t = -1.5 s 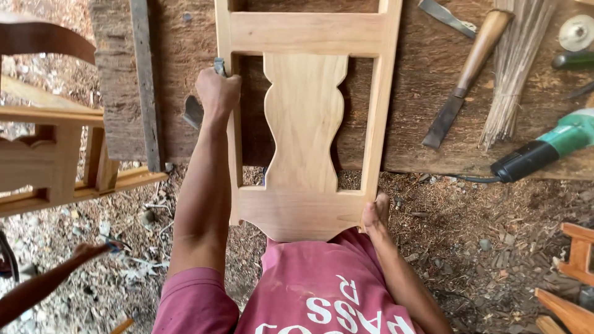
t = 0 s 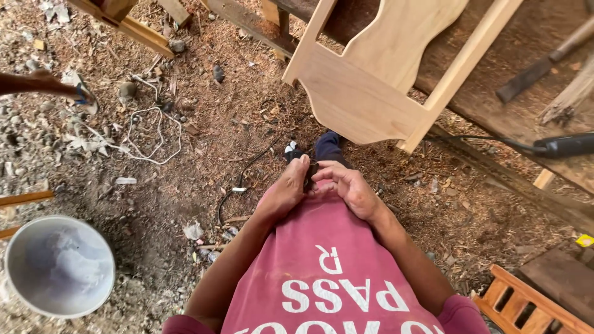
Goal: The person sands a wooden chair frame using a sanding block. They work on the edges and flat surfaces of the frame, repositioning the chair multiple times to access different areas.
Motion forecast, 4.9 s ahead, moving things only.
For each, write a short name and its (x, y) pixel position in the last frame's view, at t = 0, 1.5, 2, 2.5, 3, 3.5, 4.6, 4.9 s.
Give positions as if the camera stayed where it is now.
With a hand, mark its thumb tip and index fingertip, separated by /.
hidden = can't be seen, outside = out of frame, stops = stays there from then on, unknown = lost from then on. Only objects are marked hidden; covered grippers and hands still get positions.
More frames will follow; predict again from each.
pale wooden chair back frame: (418, 14) (418, 14) (418, 14) (418, 14) (418, 14) (383, 30) outside outside
sandpaper-wrapped sanding stick: hidden outside outside (271, 147) (259, 37) (289, 88) (320, 41) (321, 38)
folded gray sandpaper piece: (311, 174) (517, 70) (517, 70) (517, 70) (517, 70) hidden hidden hidden
left hand: (305, 152)/(310, 169) (369, 151)/(361, 154) (304, 132)/(304, 131) (266, 144)/(276, 126) (252, 56)/(263, 50) outside outside outside
right hand: (326, 184)/(312, 180) (567, 11)/outside (582, 77)/(567, 65) (283, 168)/(280, 165) (263, 71)/(252, 61) (278, 104)/(293, 100) (295, 49)/(308, 50) (297, 48)/(312, 49)

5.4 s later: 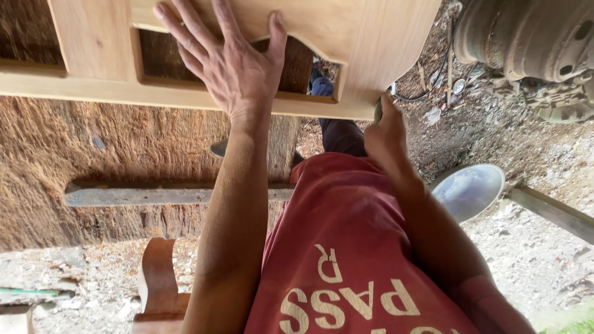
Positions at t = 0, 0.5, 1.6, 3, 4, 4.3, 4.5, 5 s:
pale wooden chair back frame: (200, 14) outside outside (308, 5) outside outside outside outside
sandpaper-wrapped sanding stick: (379, 111) (376, 117) (385, 102) (416, 92) (387, 94) (387, 87) (379, 90) (385, 84)
left hand: (279, 11)/outside (278, 8)/outside (279, 6)/outside (282, 46)/(279, 75) (313, 89)/(309, 103) stops
right hand: (382, 129)/(373, 118) (372, 140)/(374, 103) (375, 119)/(378, 91) (430, 100)/(418, 95) (391, 95)/(387, 97) (392, 80)/(389, 95) (389, 82)/(385, 97) (389, 73)/(388, 91)

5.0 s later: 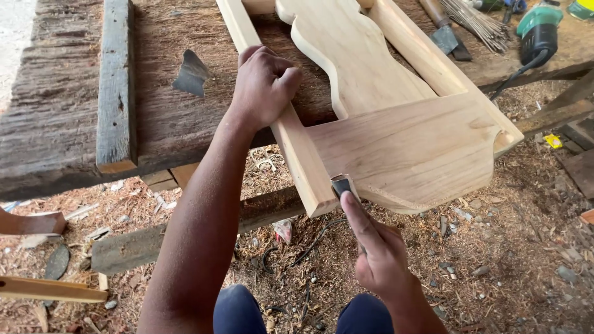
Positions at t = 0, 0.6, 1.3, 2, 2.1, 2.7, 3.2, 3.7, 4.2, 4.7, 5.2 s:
pale wooden chair back frame: (342, 39) (352, 37) (359, 42) (333, 43) (330, 42) (333, 40) (341, 41) (349, 41) (349, 42) (346, 43) (342, 49)
sandpaper-wrapped sanding stick: (352, 213) (343, 202) (342, 204) (362, 197) (363, 176) (353, 193) (336, 198) (329, 194) (339, 206) (355, 194) (361, 201)
left hand: (296, 65)/(278, 86) (295, 70)/(279, 92) (294, 71)/(291, 98) (291, 67)/(271, 88) (290, 69)/(269, 88) (294, 66)/(275, 87) (297, 66)/(276, 86) (295, 68)/(286, 98) (294, 71)/(287, 99) (294, 70)/(283, 98) (295, 70)/(281, 97)
right hand: (364, 229)/(349, 199) (353, 233)/(343, 192) (360, 243)/(346, 186) (358, 225)/(359, 187) (357, 213)/(360, 174) (343, 206)/(355, 191) (325, 205)/(346, 199) (317, 211)/(342, 198) (336, 204)/(351, 205) (331, 206)/(359, 200) (352, 207)/(365, 201)

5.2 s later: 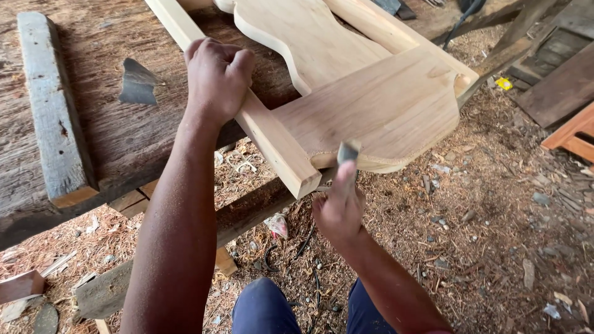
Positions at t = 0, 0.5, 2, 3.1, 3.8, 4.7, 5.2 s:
pale wooden chair back frame: (286, 20) (279, 17) (271, 19) (275, 16) (279, 15) (287, 20) (283, 20)
sandpaper-wrapped sanding stick: (344, 171) (356, 156) (350, 177) (340, 147) (338, 163) (373, 168) (375, 144)
left hand: (244, 54)/(237, 85) (249, 53)/(238, 77) (242, 53)/(227, 78) (245, 50)/(230, 73) (248, 48)/(237, 77) (246, 54)/(236, 82) (245, 52)/(233, 81)
right hand: (338, 180)/(348, 169) (343, 187)/(359, 157) (350, 197)/(352, 165) (355, 199)/(331, 120) (357, 206)/(332, 153) (372, 186)/(375, 152) (370, 185)/(379, 137)

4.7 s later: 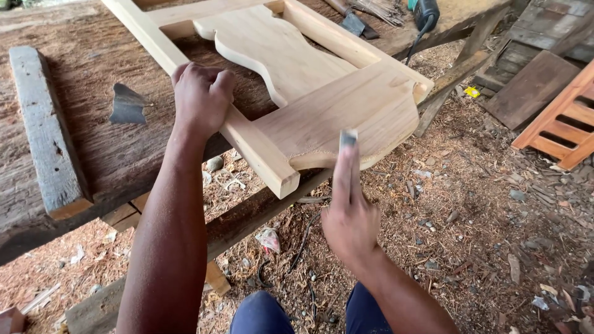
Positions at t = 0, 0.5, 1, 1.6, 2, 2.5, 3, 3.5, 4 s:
sandpaper-wrapped sanding stick: (346, 169) (347, 148) (354, 183) (367, 144) (371, 153) (359, 184) (357, 164) (343, 178) (343, 184)
right hand: (349, 186)/(345, 153) (348, 186)/(348, 140) (349, 204)/(356, 165) (362, 187)/(374, 137) (357, 189)/(379, 148) (352, 193)/(367, 172) (337, 178)/(359, 164) (336, 179)/(342, 177) (334, 182)/(340, 171)

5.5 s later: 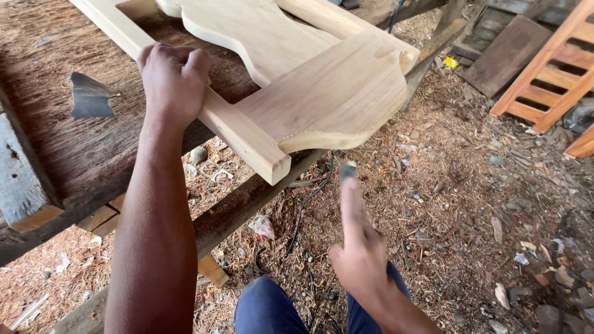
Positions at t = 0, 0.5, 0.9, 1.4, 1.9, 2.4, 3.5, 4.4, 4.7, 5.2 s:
pale wooden chair back frame: (234, 20) (237, 19) (242, 15) (242, 20) (247, 21) (247, 20) (247, 26) (245, 29) (243, 32) (230, 23)
sandpaper-wrapped sanding stick: (351, 202) (336, 159) (342, 169) (347, 149) (355, 149) (353, 165) (364, 152) (366, 135) (355, 124) (360, 152)
left hand: (197, 52)/(193, 83) (197, 52)/(197, 84) (199, 50)/(200, 84) (199, 53)/(203, 86) (196, 54)/(203, 86) (197, 54)/(205, 87) (195, 55)/(205, 88) (192, 55)/(199, 86) (197, 55)/(192, 84) (194, 55)/(189, 83)
right hand: (349, 225)/(351, 188) (337, 182)/(337, 145) (337, 183)/(344, 152) (341, 156)/(354, 143) (342, 173)/(367, 147) (347, 172)/(364, 153) (354, 169)/(376, 140) (367, 183)/(369, 125) (364, 177)/(355, 109) (364, 188)/(360, 132)

